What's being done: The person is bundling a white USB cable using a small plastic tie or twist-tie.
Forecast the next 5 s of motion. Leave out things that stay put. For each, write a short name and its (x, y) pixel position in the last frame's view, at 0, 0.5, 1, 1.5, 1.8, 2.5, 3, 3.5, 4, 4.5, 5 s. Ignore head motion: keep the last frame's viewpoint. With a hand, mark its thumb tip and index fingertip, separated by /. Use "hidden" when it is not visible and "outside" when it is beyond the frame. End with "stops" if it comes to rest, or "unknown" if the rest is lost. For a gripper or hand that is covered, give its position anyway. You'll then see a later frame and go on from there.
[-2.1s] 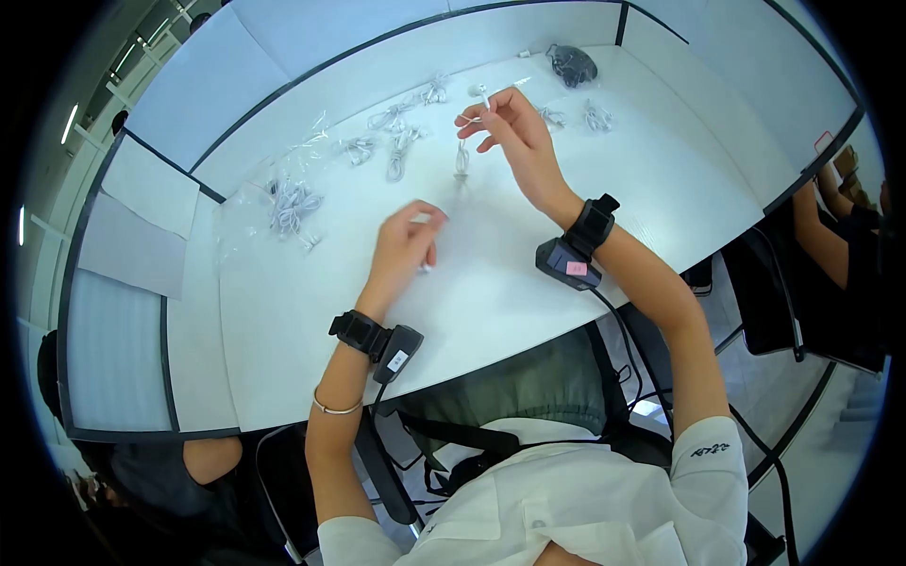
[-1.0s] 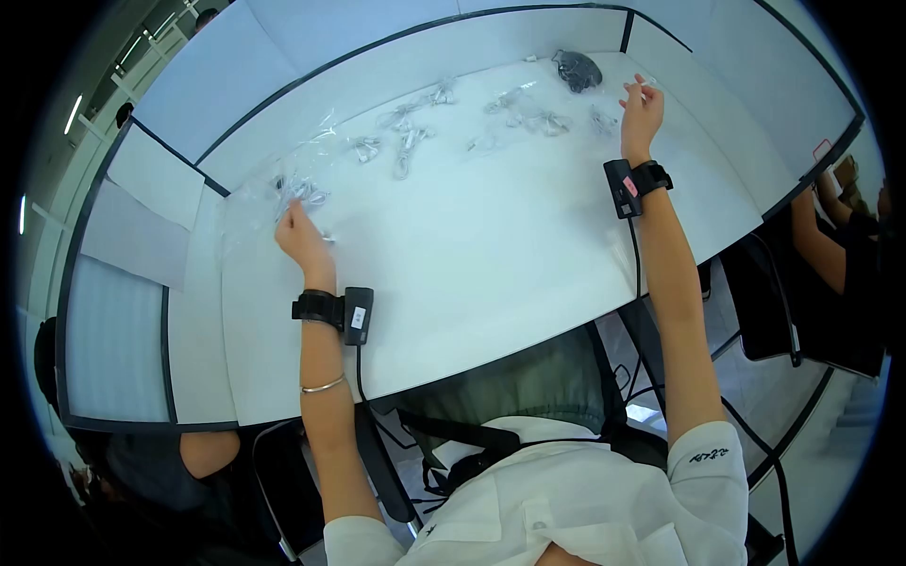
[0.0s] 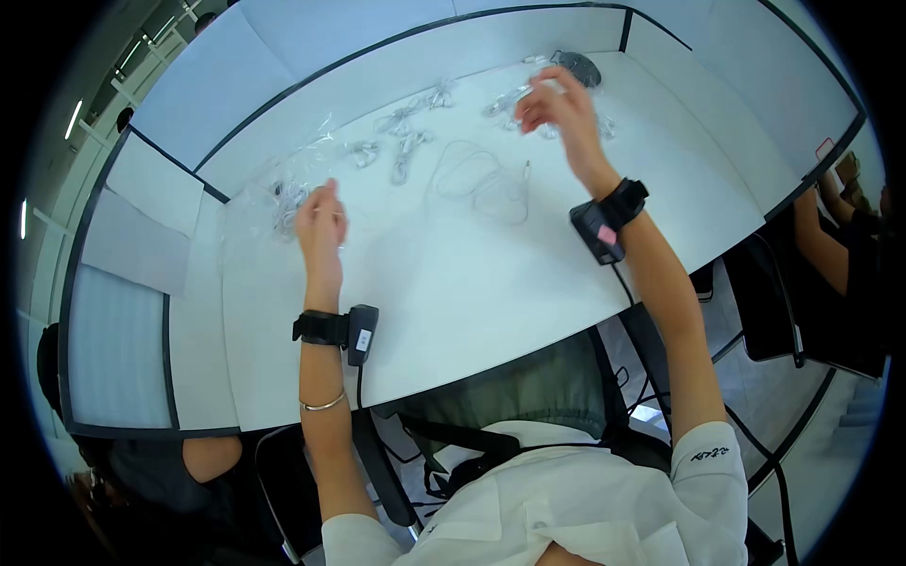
white cable: (474, 181) (467, 168) (480, 182) (441, 148) (424, 204) (473, 164) (484, 167) (481, 162) (457, 160) (435, 178) (430, 196)
left hand: (328, 179)/(334, 210) (421, 208)/(436, 219) (260, 209)/(270, 211) (259, 224)/(247, 212) (438, 224)/(444, 198) (411, 219)/(385, 179) (394, 219)/(376, 190) (322, 202)/(318, 203) (224, 265)/(229, 261) (214, 272)/(205, 262) (436, 209)/(435, 192)
right hand: (539, 84)/(531, 84) (438, 235)/(428, 232) (502, 155)/(500, 134) (474, 154)/(471, 167) (438, 205)/(440, 214) (644, 66)/(627, 52) (715, 109)/(711, 93) (711, 120)/(700, 106) (669, 84)/(659, 93) (569, 78)/(564, 96) (442, 201)/(442, 215)

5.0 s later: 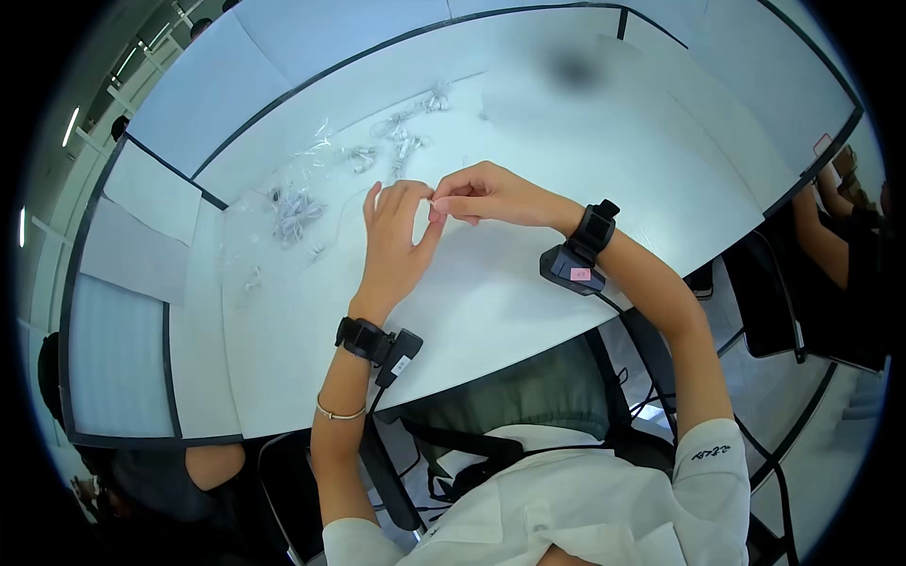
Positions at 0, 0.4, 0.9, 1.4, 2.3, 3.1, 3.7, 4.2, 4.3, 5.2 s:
white cable: (429, 202) (419, 168) (425, 203) (426, 224) (442, 231) (459, 237) (462, 235) (463, 232) (462, 232) (452, 222)
left hand: (435, 215)/(433, 198) (384, 196)/(391, 227) (410, 194)/(437, 200) (418, 195)/(436, 218) (440, 212)/(452, 237) (461, 227)/(465, 257) (466, 233)/(469, 259) (466, 235)/(469, 256) (466, 234)/(469, 257) (457, 225)/(462, 245)
right hand: (441, 208)/(441, 221) (463, 174)/(462, 190) (437, 224)/(443, 241) (428, 224)/(443, 252) (439, 193)/(440, 200) (436, 190)/(463, 217) (436, 195)/(464, 222) (437, 193)/(462, 222) (438, 194)/(462, 223) (442, 194)/(447, 211)

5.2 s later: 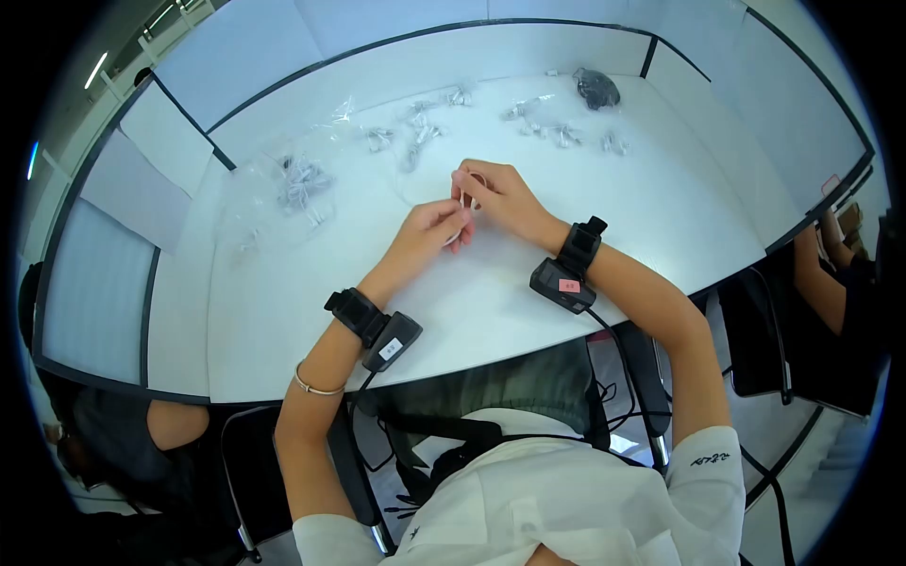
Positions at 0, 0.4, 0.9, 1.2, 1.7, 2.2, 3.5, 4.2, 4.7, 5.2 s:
white cable: (463, 208) (408, 198) (413, 204) (420, 207) (435, 211) (449, 193) (446, 202) (448, 196) (437, 177) (441, 203)
left hand: (467, 212)/(468, 234) (396, 168)/(413, 182) (392, 171)/(407, 185) (403, 175)/(417, 191) (426, 188)/(438, 206) (444, 201)/(448, 222) (436, 191)/(424, 222) (447, 197)/(443, 228) (416, 176)/(420, 203) (438, 185)/(445, 215)
right hand: (458, 178)/(459, 197) (440, 209)/(437, 214) (439, 222)/(443, 224) (443, 211)/(452, 210) (445, 205)/(456, 200) (453, 202)/(449, 169) (466, 203)/(471, 209) (462, 196)/(463, 189) (468, 170)/(471, 172) (457, 189)/(446, 170)

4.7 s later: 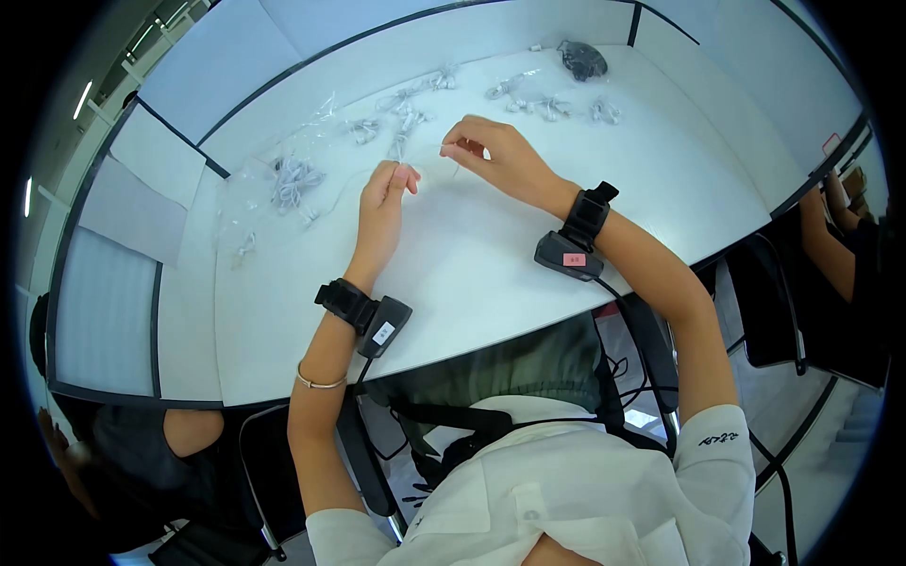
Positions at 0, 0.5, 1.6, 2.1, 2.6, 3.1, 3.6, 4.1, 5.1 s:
white cable: (420, 161) (427, 188) (432, 198) (434, 196) (433, 183) (429, 170) (386, 186) (401, 196) (429, 190)
left hand: (399, 163)/(406, 189) (421, 170)/(433, 199) (432, 181)/(430, 216) (430, 183)/(432, 214) (432, 181)/(445, 208) (420, 173)/(420, 204) (377, 150)/(383, 180) (384, 157)/(392, 181) (425, 182)/(440, 193)
right hand: (450, 152)/(454, 153) (441, 172)/(429, 154) (450, 169)/(450, 166) (450, 172)/(455, 168) (452, 162)/(458, 156) (452, 157)/(455, 148) (425, 211)/(418, 196) (426, 204)/(431, 205) (430, 195)/(430, 183)

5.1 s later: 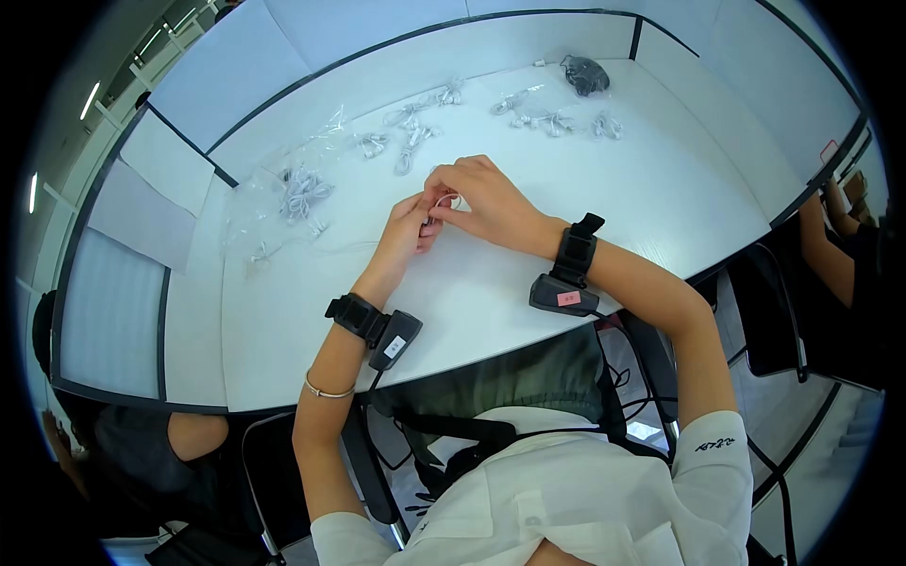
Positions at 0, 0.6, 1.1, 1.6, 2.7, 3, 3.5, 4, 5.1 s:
left hand: (434, 198)/(448, 209) (429, 186)/(428, 217) (422, 182)/(426, 213) (421, 183)/(428, 214) (434, 192)/(451, 221) (438, 194)/(446, 228) (430, 193)/(440, 224) (433, 193)/(429, 230) (432, 186)/(425, 227)
right hand: (439, 211)/(439, 200) (446, 185)/(445, 172) (448, 185)/(448, 176) (451, 183)/(446, 173) (455, 200)/(444, 180) (459, 193)/(458, 183) (455, 204)/(451, 194) (451, 197)/(449, 187) (448, 188)/(448, 185)

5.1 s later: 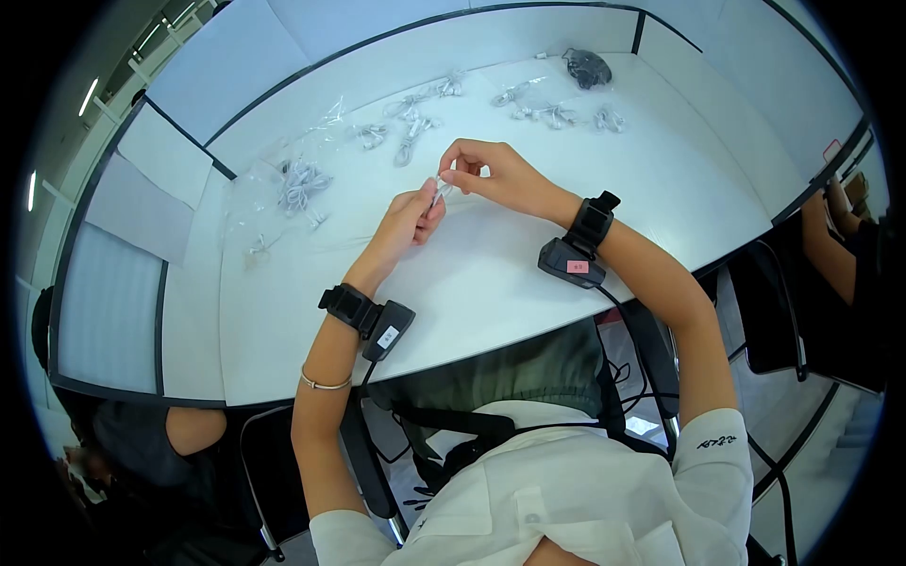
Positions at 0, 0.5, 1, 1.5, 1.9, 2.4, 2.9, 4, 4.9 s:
left hand: (431, 175)/(423, 217) (437, 182)/(426, 217) (416, 170)/(419, 206) (420, 172)/(432, 213) (415, 175)/(421, 218) (424, 179)/(436, 210) (428, 178)/(445, 199) (421, 181)/(417, 214) (431, 189)/(420, 217)
right hand: (447, 178)/(447, 174) (454, 160)/(451, 147) (446, 187)/(443, 175) (445, 179)/(442, 171) (447, 176)/(444, 166) (437, 194)/(438, 187) (440, 186)/(439, 187) (453, 168)/(438, 179) (452, 158)/(459, 185)

